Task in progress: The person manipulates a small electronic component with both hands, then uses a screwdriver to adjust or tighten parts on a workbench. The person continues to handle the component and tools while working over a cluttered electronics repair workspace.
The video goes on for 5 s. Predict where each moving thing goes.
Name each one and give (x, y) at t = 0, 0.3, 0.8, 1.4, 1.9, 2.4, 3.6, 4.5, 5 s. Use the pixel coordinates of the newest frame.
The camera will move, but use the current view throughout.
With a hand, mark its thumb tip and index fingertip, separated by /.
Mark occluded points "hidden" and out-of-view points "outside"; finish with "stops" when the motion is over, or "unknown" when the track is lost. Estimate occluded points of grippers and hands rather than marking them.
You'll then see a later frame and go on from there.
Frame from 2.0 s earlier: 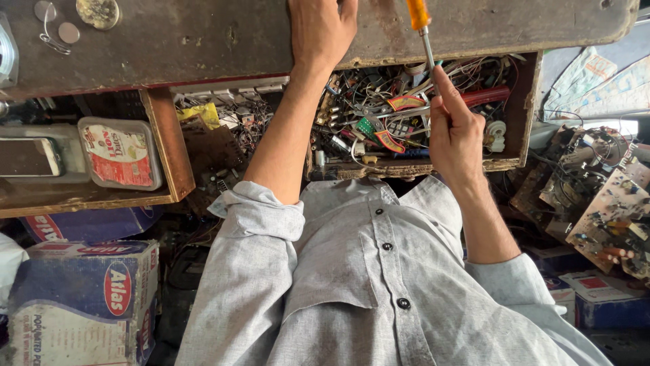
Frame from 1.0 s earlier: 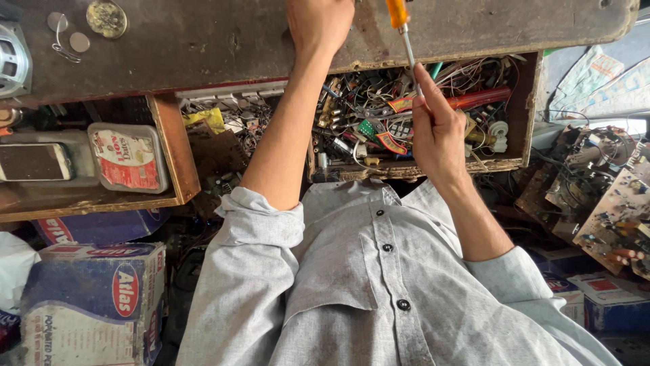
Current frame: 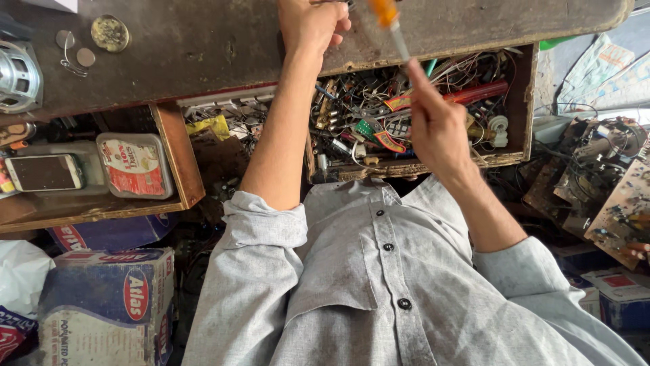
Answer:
orange-handled screwdriver: (396, 33) (394, 38) (413, 20) (397, 29) (400, 25) (400, 23) (391, 51) (363, 53) (400, 97)
small dark electronic component: hidden hidden hidden hidden hidden hidden (333, 8) (308, 23) (294, 31)
left hand: (340, 5)/(340, 3) (340, 4)/(341, 5) (339, 4)/(339, 8) (334, 7)/(336, 6) (336, 1)/(337, 6) outside/(329, 6) (341, 9)/outside (318, 28)/(302, 17) (296, 29)/outside
right hand: (419, 98)/(415, 58) (419, 100)/(412, 62) (426, 90)/(421, 49) (423, 91)/(414, 54) (422, 90)/(414, 52) (429, 89)/(418, 46) (420, 116)/(413, 78) (408, 111)/(392, 75) (441, 134)/(445, 121)

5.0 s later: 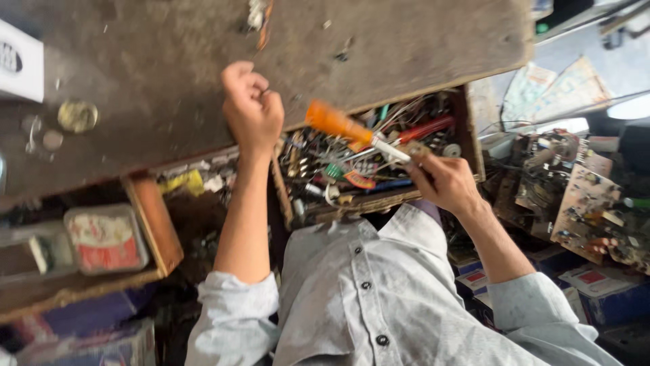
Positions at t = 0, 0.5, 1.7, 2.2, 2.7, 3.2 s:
orange-handled screwdriver: (368, 138) (340, 171) (340, 171) (340, 171) (340, 171) hidden
wooden drawer of tools and wires: (378, 158) (378, 158) (392, 149) (400, 143) (422, 140) (401, 119)
left hand: (265, 90)/(249, 64) (277, 91)/(263, 68) (223, 73)/(211, 54) (228, 69)/(215, 55) (241, 75)/(224, 63) (271, 70)/(252, 56)
right hand: (409, 167)/(411, 155) (399, 175)/(399, 158) (405, 205)/(410, 198) (413, 203)/(418, 197) (437, 197)/(446, 187) (403, 136)/(409, 135)

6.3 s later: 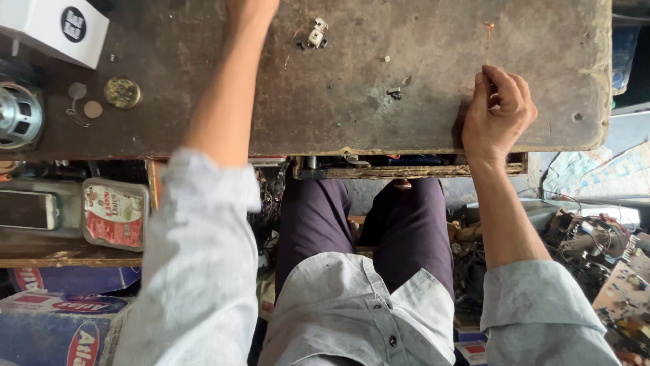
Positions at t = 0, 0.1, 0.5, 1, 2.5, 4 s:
thin copper wire: (489, 43) (487, 47) (404, 81) (308, 121) hidden hidden
small dark electronic component: hidden hidden hidden (317, 166) (349, 189) hidden
right hand: (481, 77)/(485, 72) (482, 77)/(486, 72) (450, 81)/(454, 75) (324, 165)/(319, 157) (356, 202)/(354, 193) (308, 212)/(297, 195)

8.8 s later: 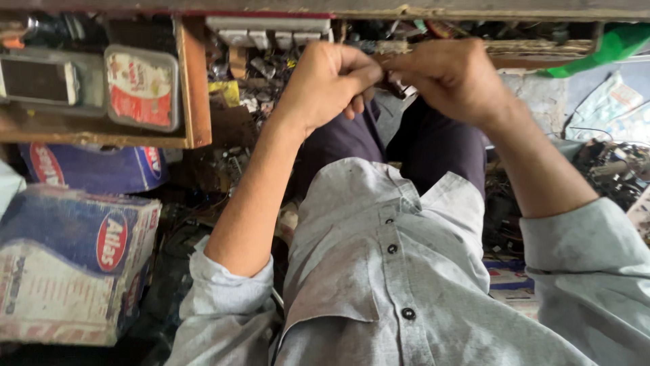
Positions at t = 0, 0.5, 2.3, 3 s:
small dark electronic component: (386, 73) (365, 53) hidden hidden
left hand: (378, 69)/(380, 79) (363, 60)/(364, 59) outside outside
right hand: (396, 69)/(389, 62) (384, 61)/(378, 52) (415, 47)/(413, 50) (492, 39)/(495, 24)

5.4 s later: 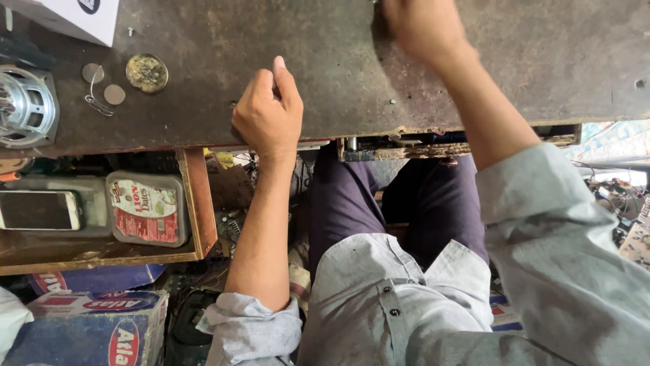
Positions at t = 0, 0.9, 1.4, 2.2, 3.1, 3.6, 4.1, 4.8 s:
small white and metal component: hidden hidden (471, 55) (448, 68) hidden hidden hidden (423, 14)
right hand: (401, 1)/(403, 8) (452, 24)/(465, 22) (496, 19)/(470, 29) (460, 44)/(446, 50) unknown

